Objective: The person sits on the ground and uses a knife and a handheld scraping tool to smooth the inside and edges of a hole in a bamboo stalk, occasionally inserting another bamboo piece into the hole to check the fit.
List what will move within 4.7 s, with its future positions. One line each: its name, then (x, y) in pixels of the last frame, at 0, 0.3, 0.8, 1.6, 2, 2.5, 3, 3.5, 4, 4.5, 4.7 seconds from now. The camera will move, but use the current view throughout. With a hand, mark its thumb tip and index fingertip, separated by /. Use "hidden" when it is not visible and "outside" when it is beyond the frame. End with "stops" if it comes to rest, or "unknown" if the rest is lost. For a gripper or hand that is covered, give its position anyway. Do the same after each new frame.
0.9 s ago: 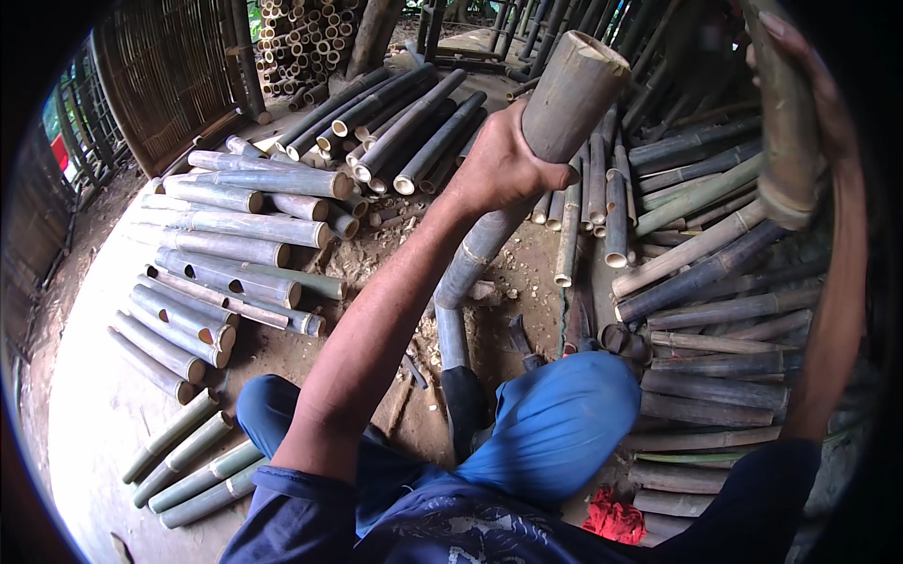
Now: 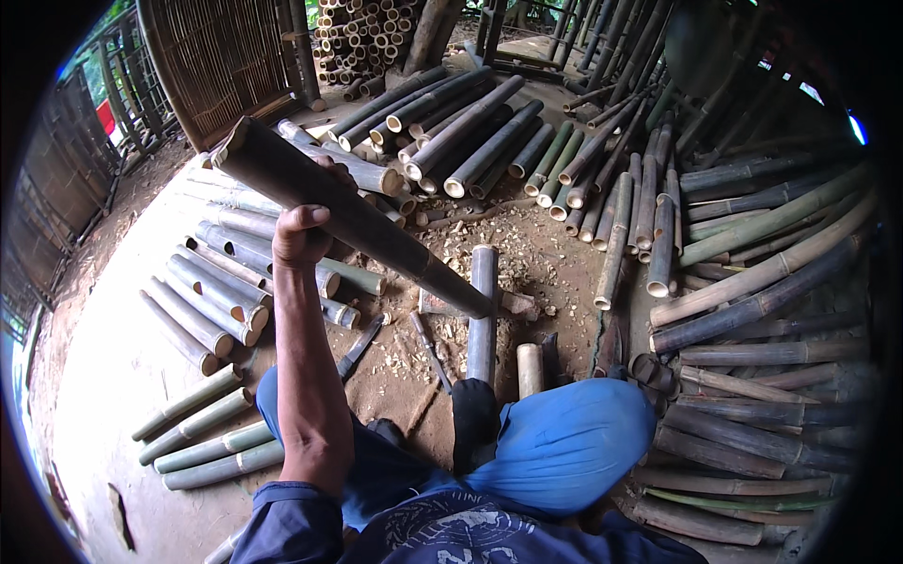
long dark bamboo pole: (360, 226) (494, 201) (597, 227) (626, 283) (628, 276) (640, 231) (591, 251) (595, 244) stops
left hand: (320, 215)/(334, 164) (535, 194)/(517, 138) (490, 312)/(475, 281) (508, 318)/(507, 299) (515, 319)/(510, 299) (560, 331)/(557, 298) (552, 320)/(541, 288) (463, 289)/(458, 280) (435, 317)/(435, 317) (477, 356)/(463, 360) (497, 376)/(466, 366)
right hand: (520, 425)/(538, 392) (546, 328)/(574, 281) (542, 252)/(557, 226) (566, 279)/(588, 248) (583, 281)/(605, 250) (623, 293)/(640, 270) (552, 326)/(560, 322) (565, 316)/(584, 306) (528, 429)/(540, 415) (574, 439)/(576, 413) (589, 436)/(586, 414)

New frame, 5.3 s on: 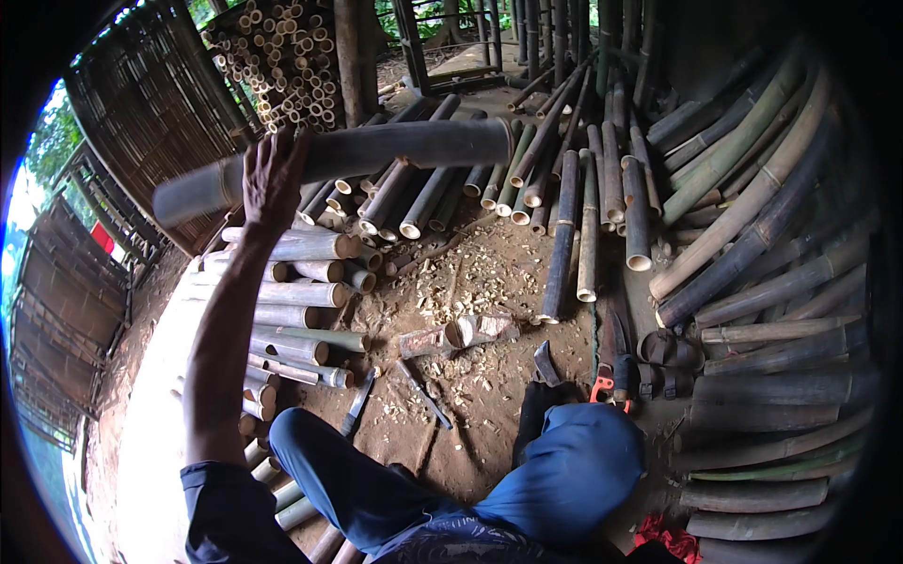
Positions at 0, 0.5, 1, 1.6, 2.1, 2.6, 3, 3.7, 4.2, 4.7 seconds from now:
bamboo stalk with a round hole: (332, 155) (338, 233) (453, 360) (459, 364) (461, 368) (454, 366) (454, 366) (465, 364) (455, 367) (456, 362)
left hand: (298, 168)/(307, 129) (324, 215)/(345, 194) (464, 361)/(475, 357) (481, 385)/(478, 382) (475, 369)/(470, 370) (453, 364)/(442, 356) (424, 353)/(412, 339) (476, 359)/(477, 359) (474, 353)/(471, 355) (487, 353)/(484, 354)
right hand: (574, 431)/(561, 425) (576, 436)/(560, 427) (554, 450)/(552, 433) (523, 456)/(524, 432) (516, 463)/(518, 439) (490, 456)/(511, 425) (495, 458)/(515, 425) (503, 455)/(521, 423) (490, 453)/(507, 431) (456, 502)/(447, 462)

